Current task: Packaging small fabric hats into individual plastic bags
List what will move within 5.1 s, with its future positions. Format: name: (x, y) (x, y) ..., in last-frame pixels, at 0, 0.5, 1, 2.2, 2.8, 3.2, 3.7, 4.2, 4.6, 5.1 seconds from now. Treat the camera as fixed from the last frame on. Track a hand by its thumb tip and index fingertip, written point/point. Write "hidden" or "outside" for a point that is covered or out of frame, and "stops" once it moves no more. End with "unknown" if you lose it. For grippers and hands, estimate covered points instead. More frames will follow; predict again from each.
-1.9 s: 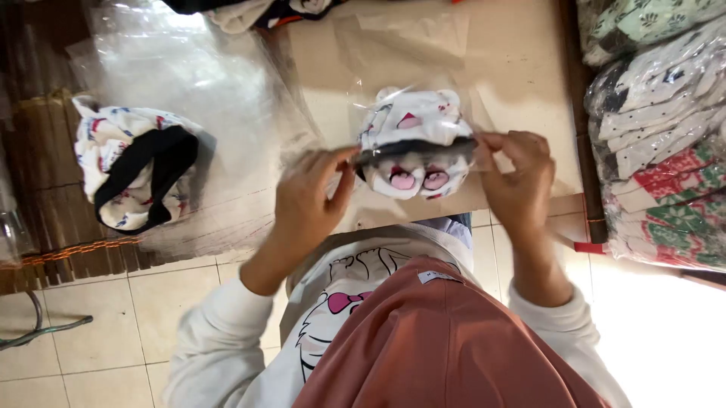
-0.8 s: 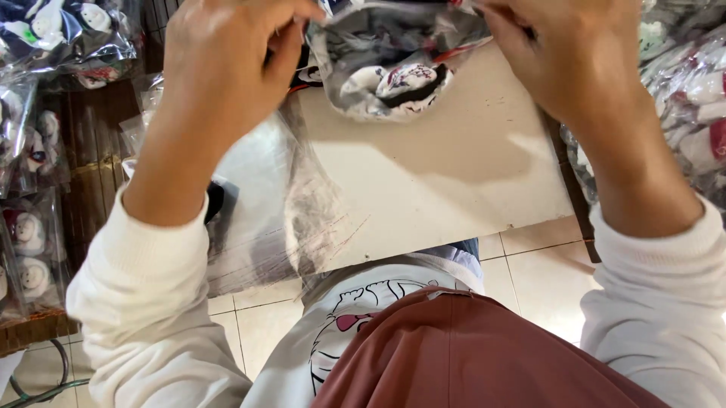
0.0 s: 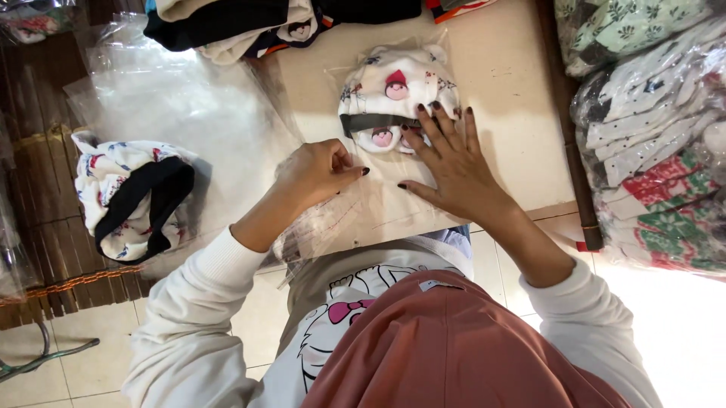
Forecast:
white printed hat set in clear bag: (397, 102) (395, 104) (396, 77) (427, 117) (428, 124) (420, 118) (410, 130) (390, 148) (171, 85) outside
left hand: (358, 175)/(343, 169) (348, 173)/(346, 160) (322, 122)/(328, 104) (399, 152)/(404, 100) (400, 163)/(402, 109) (373, 115)/(352, 81) (375, 129)/(366, 110) (356, 148)/(359, 133) (134, 131)/(116, 103) outside
right hand: (404, 179)/(406, 127) (475, 151)/(472, 148) (508, 96)/(500, 95) (407, 160)/(434, 112) (406, 171)/(429, 124) (417, 178)/(432, 130) (396, 202)/(411, 142) (407, 193)/(402, 167) (409, 201)/(424, 155) (422, 195)/(423, 172)

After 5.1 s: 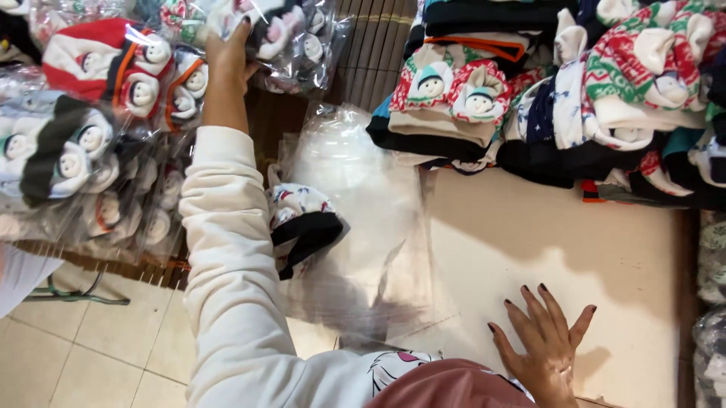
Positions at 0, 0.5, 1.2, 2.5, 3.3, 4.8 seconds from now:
white printed hat set in clear bag: (256, 20) outside stops
clear plastic bag: hidden hidden (402, 215) (472, 231) (470, 243) (473, 239)
left hand: (241, 14)/(228, 21) outside (476, 384)/(497, 362) (443, 228)/(444, 197) (454, 225)/(468, 196) (468, 211)/(464, 178)
right hand: (496, 324)/(507, 305) (495, 313)/(505, 297) (409, 228)/(429, 207) (490, 281)/(493, 263) (491, 231)/(513, 198) unknown

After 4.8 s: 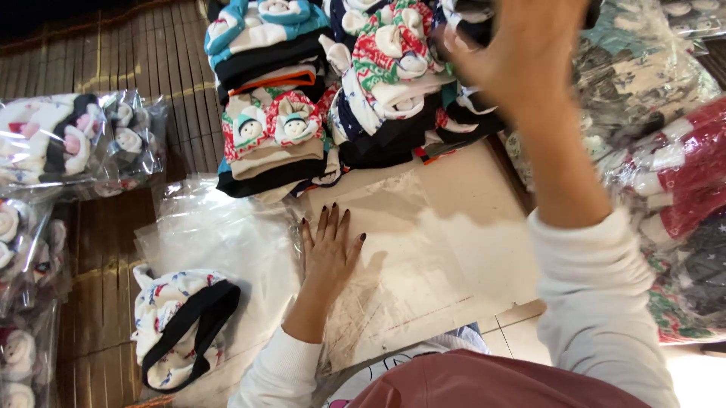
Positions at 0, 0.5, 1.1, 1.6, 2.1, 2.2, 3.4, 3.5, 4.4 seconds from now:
light blue hat with ears and black band: hidden hidden (544, 162) (367, 258) (378, 256) (376, 255) (388, 231) (388, 231) (382, 241)
light blue baby mittens: hidden hidden hidden (376, 232) (401, 224) (425, 212) (407, 226) (408, 226) hidden
baby bootie with snowman face: hidden hidden hidden (385, 264) hidden hidden (392, 262) (393, 261) (405, 268)
left hand: (362, 237)/(344, 211) (365, 235)/(350, 209) (356, 237)/(341, 205) (372, 261)/(371, 238) (363, 244)/(364, 222) (381, 258)/(379, 237) (386, 239)/(387, 237) (388, 240)/(387, 238) (366, 245)/(372, 235)

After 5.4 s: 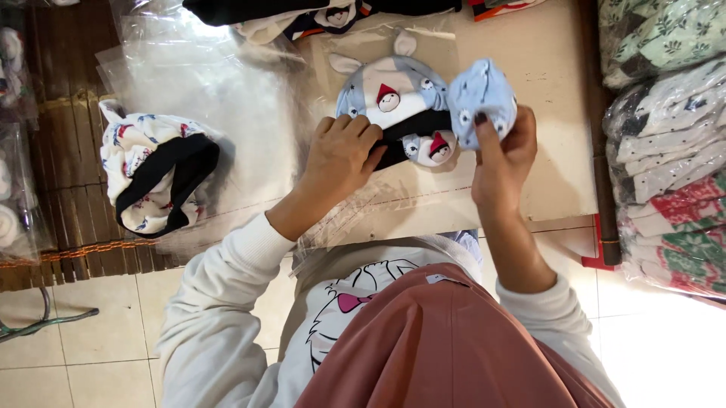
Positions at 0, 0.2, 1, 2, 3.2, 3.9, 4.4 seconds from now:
light blue hat with ears and black band: (391, 104) (395, 100) (399, 106) (379, 104) (502, 99) (523, 103) (426, 234)
clear plastic bag: (386, 136) (386, 136) (386, 136) (386, 136) (369, 131) (345, 116) (350, 132)
light blue baby mittens: (482, 102) (451, 124) hidden hidden hidden hidden hidden
left hand: (385, 149)/(377, 136) (385, 127)/(377, 125) (347, 159)/(371, 141) (384, 142)/(382, 118) (337, 161)/(336, 144) (338, 172)/(340, 157) (361, 173)/(322, 157)
right hand: (478, 118)/(493, 120) (432, 144)/(456, 149) (387, 178)/(390, 166) (377, 168)/(390, 120) (525, 146)/(537, 132) (549, 151)/(560, 142) (475, 255)/(465, 227)

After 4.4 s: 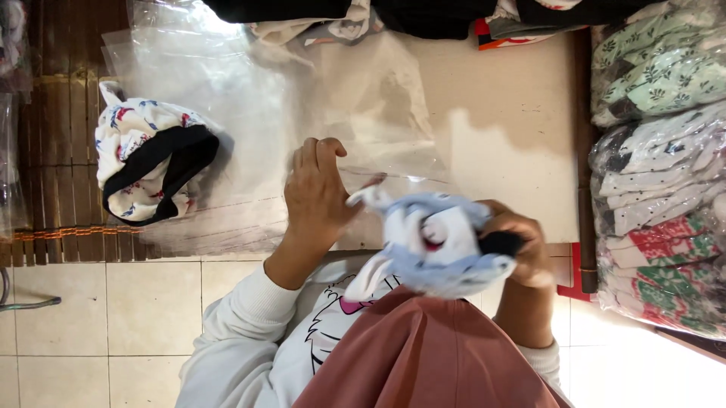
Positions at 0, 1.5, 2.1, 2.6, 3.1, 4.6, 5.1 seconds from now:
light blue hat with ears and black band: (440, 244) (421, 106) (409, 123) (405, 121) (405, 126) (408, 123) (418, 121)
clear plastic bag: (369, 130) (411, 113) (392, 118) (392, 110) (403, 112) (401, 113) (414, 112)
baby bootie with snowman face: hidden hidden (394, 178) (393, 174) (382, 173) (386, 175) (385, 158)
left hand: (379, 174)/(342, 153) (412, 171)/(430, 157) (400, 183)/(398, 151) (380, 175)/(396, 158) (368, 174)/(372, 155) (370, 185)/(373, 167) (354, 133)/(353, 127)
right hand: (489, 269)/(479, 239) (423, 154)/(444, 116) (437, 171)/(446, 157) (458, 158)/(455, 143) (453, 177)/(454, 176) (459, 160)/(459, 155) (492, 131)/(498, 136)

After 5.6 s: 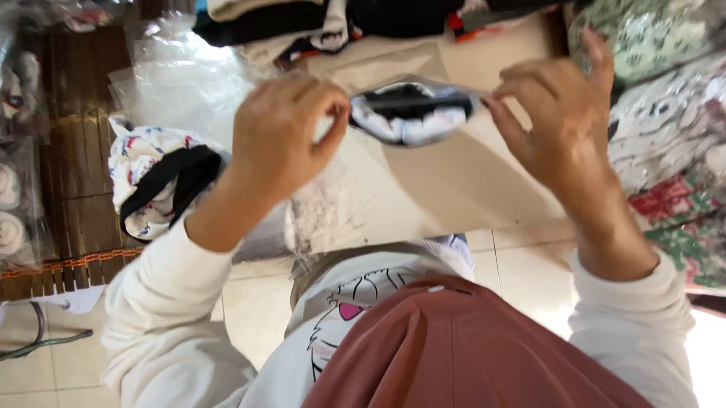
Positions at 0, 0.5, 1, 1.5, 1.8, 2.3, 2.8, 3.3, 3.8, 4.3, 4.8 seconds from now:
light blue hat with ears and black band: (408, 107) (406, 76) (393, 125) (395, 126) (401, 103) (398, 119) (400, 115) (402, 124) (400, 123) (399, 127) (405, 119)
clear plastic bag: (408, 102) (413, 97) (397, 159) (400, 158) (401, 133) (399, 136) (400, 128) (402, 133) stops
baby bootie with snowman face: (437, 122) (431, 104) (413, 174) (414, 175) (419, 141) (413, 166) hidden hidden hidden hidden hidden
baby bootie with snowman face: (383, 127) (378, 99) (368, 169) (370, 169) (368, 137) (369, 159) hidden hidden hidden hidden (375, 159)
left hand: (340, 99)/(339, 103) (343, 162)/(346, 146) (338, 199)/(339, 194) (342, 199)/(344, 194) (330, 158)/(332, 153) (341, 186)/(341, 175) (386, 157)/(380, 117) (395, 162)/(382, 118) (394, 162)/(380, 117) (392, 163)/(380, 120) (357, 143)/(336, 114)
right hand: (492, 84)/(501, 90) (515, 116)/(531, 136) (464, 180)/(464, 180) (468, 183)/(466, 177) (483, 152)/(481, 149) (462, 187)/(461, 177) (408, 150)/(422, 106) (402, 157)/(414, 111) (401, 156)/(414, 112) (400, 157)/(412, 113) (389, 196)/(393, 137)

